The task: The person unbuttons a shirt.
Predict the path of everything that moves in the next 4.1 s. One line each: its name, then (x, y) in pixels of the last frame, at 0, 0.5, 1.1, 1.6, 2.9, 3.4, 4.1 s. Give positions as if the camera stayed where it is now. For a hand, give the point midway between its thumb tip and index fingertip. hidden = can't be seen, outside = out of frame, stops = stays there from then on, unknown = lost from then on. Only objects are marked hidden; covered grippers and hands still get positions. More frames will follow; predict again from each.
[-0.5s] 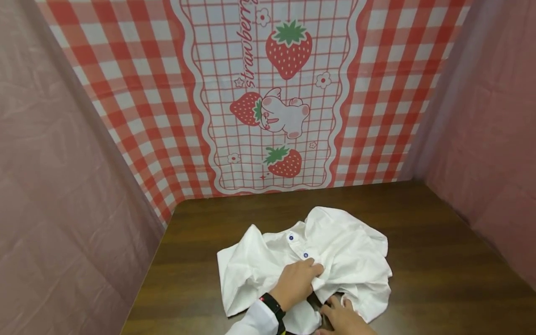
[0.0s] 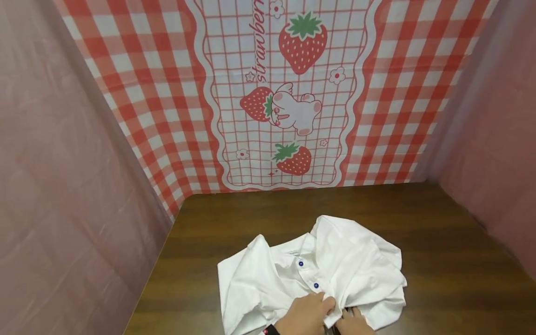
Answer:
white shirt with blue buttons: (317, 284) (319, 294) (318, 295) (318, 294) (317, 301) (316, 300) (313, 283)
left hand: (330, 315) (336, 329) outside outside (283, 253) (274, 260) (269, 225)

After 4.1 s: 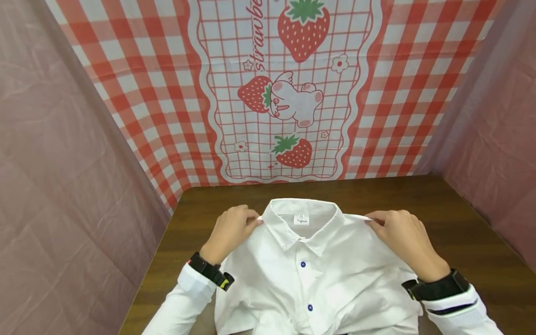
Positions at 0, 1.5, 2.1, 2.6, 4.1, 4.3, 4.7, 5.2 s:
white shirt with blue buttons: (312, 281) (317, 260) (314, 258) (312, 259) (308, 261) (308, 261) (307, 260) (307, 256)
left hand: (267, 221) (241, 250) (239, 245) (232, 235) (242, 283) (255, 283) (306, 297) (307, 283)

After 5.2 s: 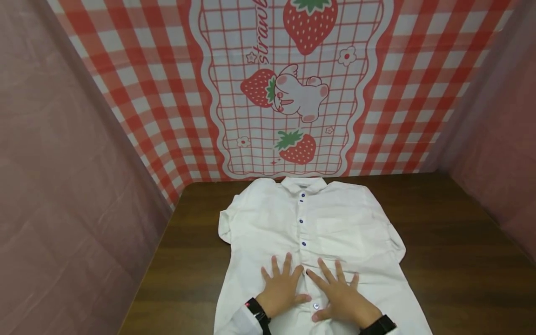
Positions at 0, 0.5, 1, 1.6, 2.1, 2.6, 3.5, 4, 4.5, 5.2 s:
left hand: (310, 282) (303, 279) (305, 312) (310, 314) (309, 300) (321, 272) (324, 280) (309, 276) (315, 280) (316, 281)
right hand: (315, 293) (324, 299) (314, 316) (321, 309) (324, 300) (325, 272) (325, 278) (322, 278) stops

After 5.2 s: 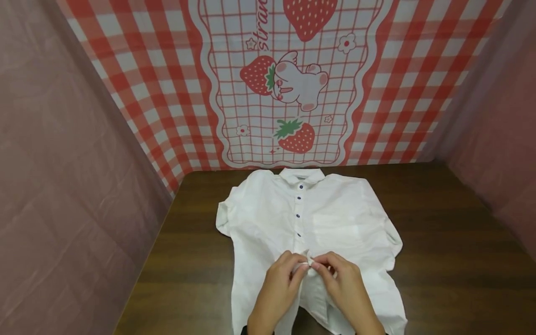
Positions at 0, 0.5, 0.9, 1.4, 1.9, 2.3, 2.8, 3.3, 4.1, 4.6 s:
left hand: (314, 264) (312, 266) (303, 269) (301, 270) (299, 278) (298, 278) (296, 277) (299, 266) (306, 253) (301, 259)
right hand: (317, 262) (330, 258) (343, 260) (350, 264) (347, 266) (316, 262) (309, 271) (312, 263) (308, 257) (305, 259)

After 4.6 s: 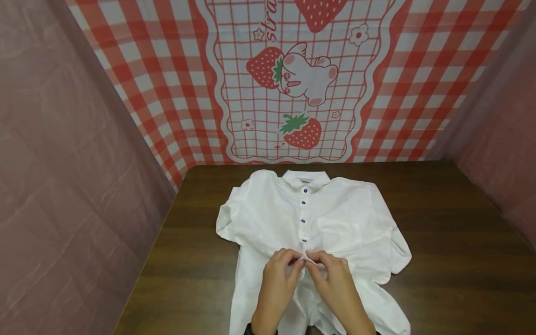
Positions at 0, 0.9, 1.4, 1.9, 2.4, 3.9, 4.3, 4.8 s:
left hand: (308, 258) (310, 261) (310, 262) (307, 262) (299, 271) (293, 289) (295, 294) (295, 294)
right hand: (311, 258) (311, 260) (315, 259) (325, 255) (327, 272) (345, 277) (319, 269) (317, 268)

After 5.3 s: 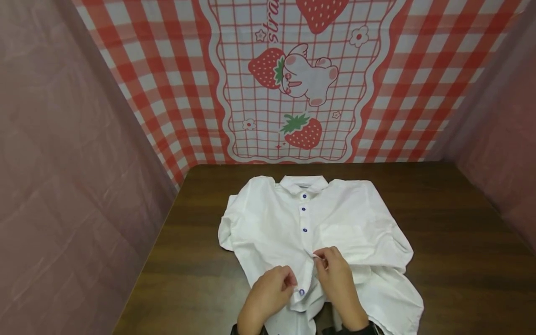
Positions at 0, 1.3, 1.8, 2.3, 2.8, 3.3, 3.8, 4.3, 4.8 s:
left hand: (297, 286) (298, 264) (311, 262) (312, 269) (306, 264) (311, 265) (312, 266) (302, 263) (295, 271)
right hand: (320, 256) (316, 270) (317, 269) (316, 270) (309, 270) (312, 262) (314, 261) (339, 252) (341, 261)

